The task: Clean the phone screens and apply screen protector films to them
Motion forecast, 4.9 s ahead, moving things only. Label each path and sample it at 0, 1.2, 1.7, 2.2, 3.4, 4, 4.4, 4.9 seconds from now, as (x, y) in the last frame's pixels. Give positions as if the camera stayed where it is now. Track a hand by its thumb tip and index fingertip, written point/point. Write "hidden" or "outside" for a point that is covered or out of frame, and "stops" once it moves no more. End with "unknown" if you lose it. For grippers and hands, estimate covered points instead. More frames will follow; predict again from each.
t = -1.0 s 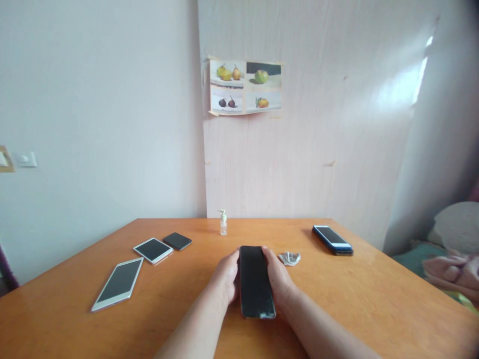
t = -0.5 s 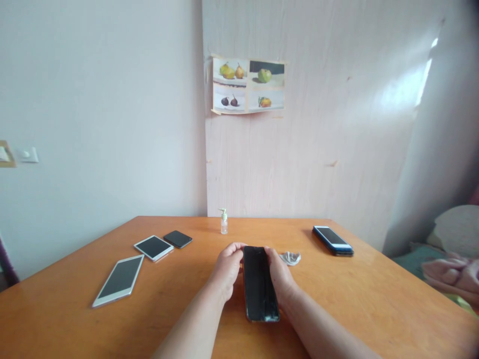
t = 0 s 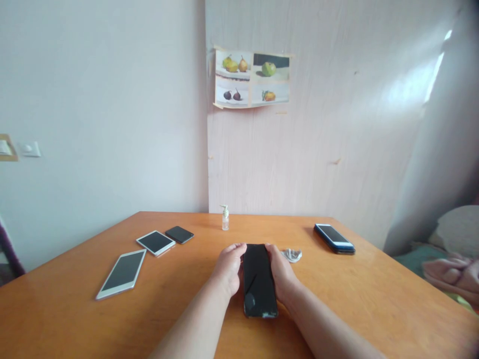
black smartphone: (259, 280) (237, 257) (253, 277) (261, 279) (258, 281) (259, 274) (258, 275) (258, 280)
transparent pinkish phone case: (259, 282) (251, 250) (238, 252) (226, 255) (215, 250) stops
white cleaning wipe: (292, 255) (292, 255) (292, 255) (292, 255) hidden (281, 253) (274, 255) (261, 258)
left hand: (250, 244)/(248, 248) (221, 235)/(224, 236) unknown
right hand: (265, 246)/(257, 252) (258, 253)/(256, 250) (261, 245)/(256, 249) (266, 251)/(266, 255) (280, 245)/(279, 242) (285, 251)/(279, 246) (277, 251)/(271, 248) (263, 251)/(258, 249)

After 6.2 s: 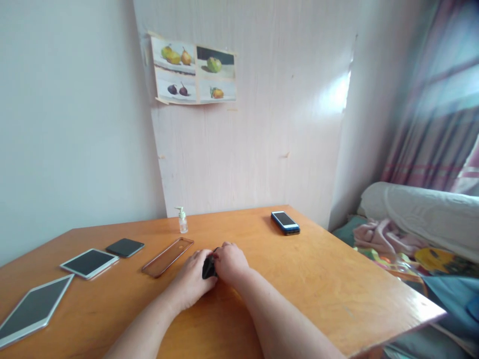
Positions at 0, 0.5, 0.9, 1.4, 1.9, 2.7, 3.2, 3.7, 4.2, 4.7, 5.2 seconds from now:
white cleaning wipe: hidden hidden (223, 253) hidden hidden (218, 255) (219, 259) (212, 270) (219, 266) (217, 258) (212, 257)
left hand: (212, 277)/(216, 257) (212, 266)/(203, 250) (202, 289)/(189, 261) (203, 295)/(189, 259) (200, 293)/(189, 258) (203, 297)/(191, 260) (202, 297)/(194, 268) (203, 298)/(197, 276) (202, 297)/(196, 275) (201, 296)/(195, 275) (201, 296)/(194, 271)
right hand: (219, 259)/(216, 261) (224, 251)/(224, 253) (229, 249)/(225, 251) (189, 280)/(183, 281) (191, 284)/(188, 277) (225, 264)/(221, 259) (227, 268)/(223, 261) (223, 277)/(217, 271) (225, 271)/(221, 267) (224, 267)/(220, 258) (219, 266)/(216, 257)

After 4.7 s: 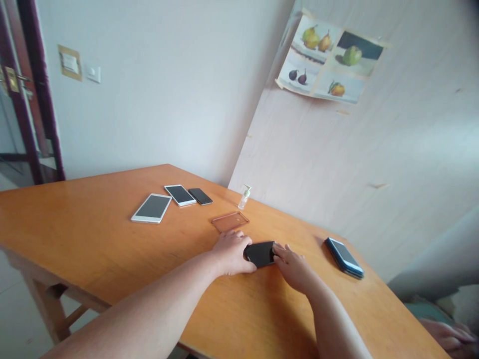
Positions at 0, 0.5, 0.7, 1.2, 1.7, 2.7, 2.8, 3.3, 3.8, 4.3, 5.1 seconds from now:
white cleaning wipe: (275, 247) (271, 244) hidden hidden hidden (256, 250) (251, 251) (257, 253) (283, 251) (290, 240) (257, 242)
left hand: (256, 270)/(252, 249) (255, 269)/(252, 245) (253, 265)/(252, 242) (254, 263)/(250, 233) (253, 263)/(250, 232) (254, 265)/(250, 236) (254, 264)/(250, 236) (253, 267)/(250, 242) (252, 264)/(251, 243) (254, 264)/(251, 242) (255, 232)/(255, 238)
right hand: (276, 258)/(270, 247) (272, 254)/(267, 244) (253, 259)/(244, 247) (251, 252)/(243, 245) (254, 256)/(246, 248) (260, 266)/(252, 251) (259, 268)/(249, 252) (263, 268)/(252, 255) (287, 255)/(284, 251) (294, 237)/(290, 238) (266, 247)/(265, 250)

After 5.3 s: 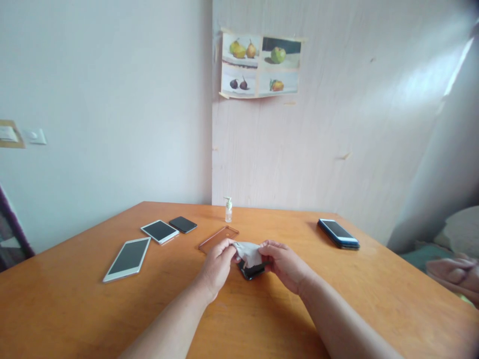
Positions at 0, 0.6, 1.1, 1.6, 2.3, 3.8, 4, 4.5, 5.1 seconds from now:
white cleaning wipe: (249, 253) (253, 254) (255, 255) (248, 252) (244, 262) (252, 255) (249, 260) (263, 245) (254, 260)
left hand: (240, 247)/(243, 252) (249, 256)/(244, 243) (246, 251)/(244, 243) (247, 251)/(245, 256) (249, 254)/(248, 252) (248, 252)/(247, 253) (252, 254)/(249, 253) (247, 253)/(243, 250) (249, 279)/(246, 256)
right hand: (260, 250)/(261, 253) (262, 247)/(262, 250) (263, 244)/(263, 248) (263, 240)/(264, 242) (252, 255)/(249, 259) (254, 246)/(254, 255) (250, 248)/(252, 260) (266, 238)/(265, 243) (259, 262)/(254, 264)

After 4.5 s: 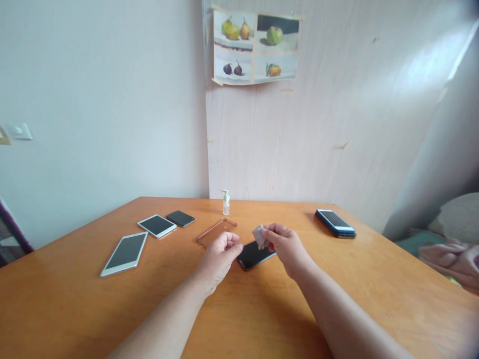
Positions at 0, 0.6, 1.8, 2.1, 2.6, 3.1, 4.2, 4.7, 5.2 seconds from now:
black smartphone: (256, 254) (251, 254) (244, 257) (246, 257) (246, 254) (249, 250) (261, 246) stops
white cleaning wipe: (260, 236) (251, 251) (252, 243) (251, 244) (257, 241) (246, 252) (254, 251) (251, 248) (249, 251)
left hand: (244, 245)/(240, 242) (246, 269)/(243, 248) (247, 269)/(234, 233) (246, 270)/(240, 241) (245, 267)/(242, 245) (248, 267)/(242, 247) (246, 265)/(244, 248) stops
right hand: (262, 229)/(262, 235) (256, 253)/(252, 255) (251, 249)/(248, 243) (251, 254)/(249, 247) (253, 250)/(253, 244) (248, 268)/(241, 256) (258, 267)/(249, 255) (256, 264)/(246, 252) (253, 268)/(242, 255)

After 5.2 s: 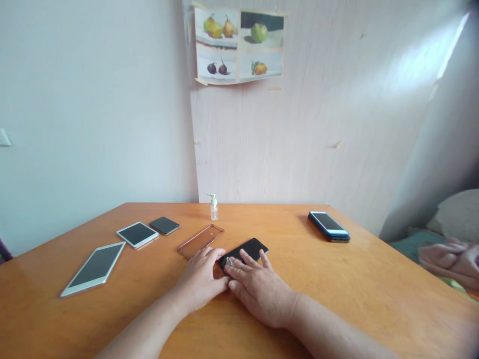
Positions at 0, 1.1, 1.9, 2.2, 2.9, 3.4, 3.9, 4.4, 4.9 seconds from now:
white cleaning wipe: (231, 262) (235, 263) (269, 244) hidden hidden hidden hidden (265, 243) (256, 246)
right hand: (233, 283)/(224, 267) (239, 281)/(230, 267) (268, 252)/(264, 246) (265, 255)/(262, 246) (258, 251)/(266, 250) (261, 246)/(267, 253) (266, 251)/(264, 250) (266, 250)/(260, 244) (254, 258)/(252, 248)

